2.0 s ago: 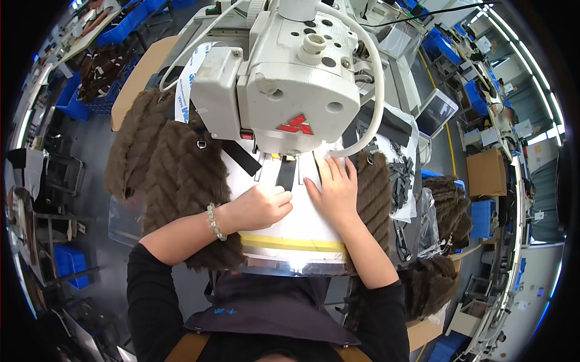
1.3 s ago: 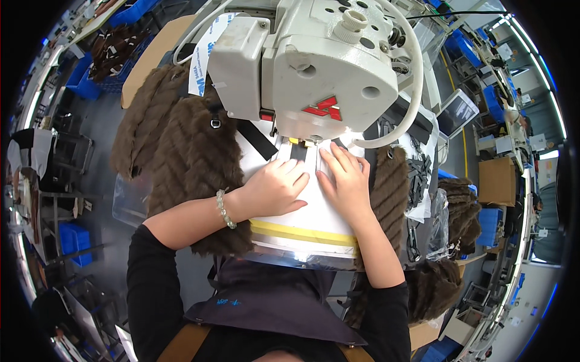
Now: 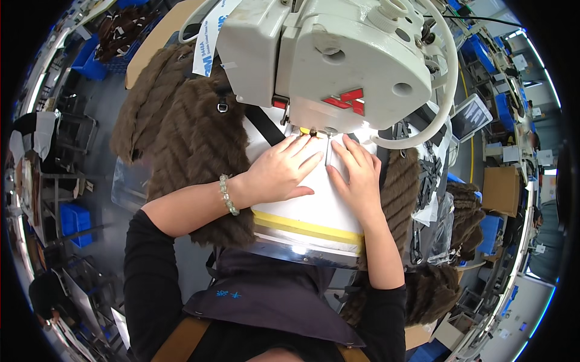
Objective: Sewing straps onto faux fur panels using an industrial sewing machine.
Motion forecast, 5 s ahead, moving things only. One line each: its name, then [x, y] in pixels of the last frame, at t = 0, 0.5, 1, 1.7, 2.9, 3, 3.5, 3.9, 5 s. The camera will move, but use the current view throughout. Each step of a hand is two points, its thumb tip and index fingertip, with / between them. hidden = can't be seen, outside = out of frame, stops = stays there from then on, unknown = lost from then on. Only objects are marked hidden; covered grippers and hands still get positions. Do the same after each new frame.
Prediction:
brown faux fur panel: [401, 195] [401, 195] [401, 195] [401, 195] [401, 195] [401, 195] [401, 195] [389, 208] [389, 255]
small black loop with metal D-ring: [403, 154] [403, 154] [403, 154] [403, 154] [421, 158] [429, 155] [389, 175] [347, 195] [347, 195]
left hand: [311, 191]/[322, 152] [311, 191]/[321, 152] [311, 191]/[321, 152] [310, 192]/[321, 161] [309, 190]/[317, 176] [310, 190]/[317, 176] [312, 191]/[310, 182] [308, 191]/[308, 182] [225, 177]/[212, 125]

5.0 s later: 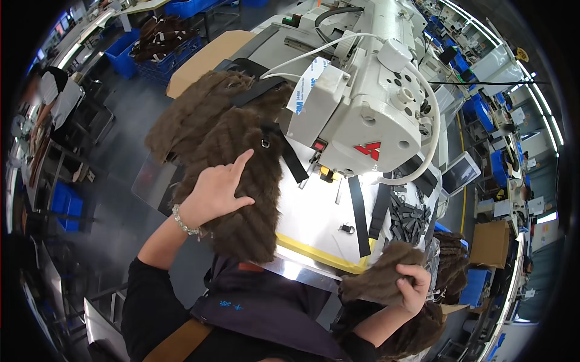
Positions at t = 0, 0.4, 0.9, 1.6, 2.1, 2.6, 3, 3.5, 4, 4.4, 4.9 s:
brown faux fur panel: [382, 277] [313, 284] [307, 256] [291, 240] [299, 240] stops
brown fur panel with strap and ring: [246, 186] [213, 162] [209, 156] stops
left hand: [250, 198]/[249, 151] [205, 138]/[218, 120] [273, 226]/[293, 182] [285, 220]/[290, 214] [305, 217]/[312, 209] [301, 217]/[309, 209] [310, 206]/[323, 195] [318, 204]/[326, 193] [317, 206]/[328, 194] [316, 205]/[326, 194] [280, 220]/[313, 204]
right hand: [395, 283]/[398, 268] [326, 302]/[317, 279] [329, 267]/[330, 237] [328, 215]/[320, 192] [324, 229]/[325, 214] [320, 226]/[321, 217] [318, 227]/[320, 219] [316, 225]/[318, 219] stops

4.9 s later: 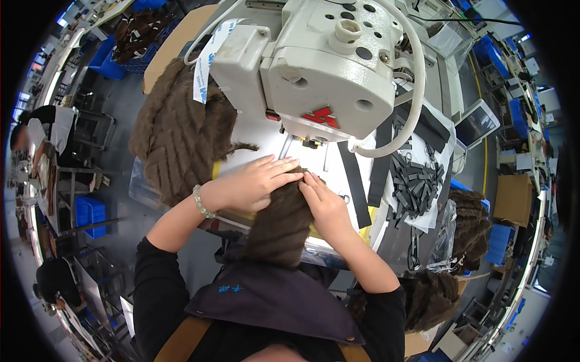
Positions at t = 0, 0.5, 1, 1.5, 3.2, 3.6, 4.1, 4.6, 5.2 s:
brown faux fur panel: [283, 220] [287, 222] [286, 223] [285, 228] [292, 202] stops
left hand: [267, 196]/[300, 175] [285, 191]/[298, 178] [294, 188]/[304, 174] [293, 196]/[298, 185] [290, 160]/[299, 152] [289, 160]/[296, 153] [288, 155]/[292, 148] [286, 155]/[297, 145] [288, 157]/[294, 149]
right hand: [311, 199]/[306, 185] [316, 199]/[311, 188] [309, 197]/[308, 186] [308, 202]/[309, 196] [321, 169]/[319, 163] [319, 169]/[321, 166] [322, 172]/[319, 159] [333, 169]/[327, 150] [330, 170]/[325, 153]

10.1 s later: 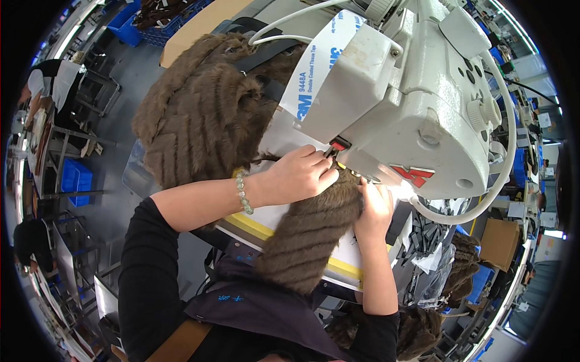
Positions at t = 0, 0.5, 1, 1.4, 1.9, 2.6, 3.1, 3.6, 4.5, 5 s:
brown faux fur panel: [312, 231] [309, 231] [309, 229] [313, 228] [312, 227] [316, 227] [321, 229] [311, 246] stops
small black loop with metal D-ring: hidden hidden hidden hidden hidden [353, 235] [347, 232] [340, 229] [330, 234] [324, 238]
left hand: [321, 175]/[322, 173] [319, 175]/[323, 171] [319, 174]/[321, 172] [314, 175]/[316, 174] [313, 173]/[314, 171] [291, 235]/[299, 230] [331, 232]/[340, 224] [343, 242]/[348, 224] [331, 252]/[348, 215] [326, 254]/[337, 231]
right hand: [359, 198]/[360, 189] [358, 198]/[359, 189] [357, 201]/[358, 185] [357, 199]/[356, 186] [355, 196]/[356, 186] [346, 249]/[367, 234] [357, 227]/[362, 225] [351, 226]/[364, 224] [334, 246]/[352, 221] [331, 249]/[348, 223]

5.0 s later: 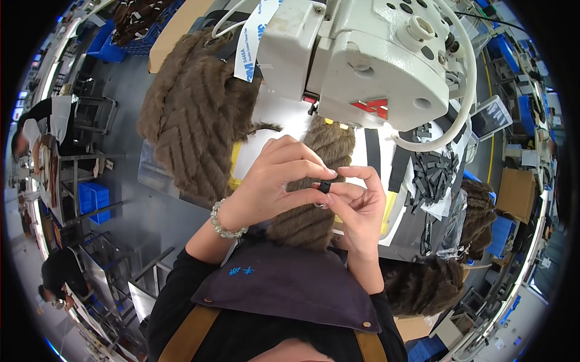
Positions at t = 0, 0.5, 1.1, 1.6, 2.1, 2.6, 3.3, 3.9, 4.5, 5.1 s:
small black loop with metal D-ring: [324, 190] [325, 187] [316, 191] [334, 181] [336, 173] [346, 173] [341, 179] [343, 180] [327, 192] [330, 213]
left hand: [324, 202]/[329, 177] [320, 180]/[313, 176] [310, 196]/[306, 191] [308, 213]/[302, 208] [326, 173]/[336, 164] [336, 173]/[352, 158] [329, 175]/[334, 167] [333, 180]/[339, 170] [318, 186]/[319, 186] [252, 146]/[254, 149]
right hand: [329, 197]/[341, 171] [325, 193]/[338, 169] [317, 194]/[322, 182] [336, 185]/[341, 177] [334, 185]/[348, 174] [343, 183]/[351, 171] [344, 186]/[343, 184] [351, 187]/[347, 194] [326, 199]/[324, 199] [324, 218]/[325, 221]

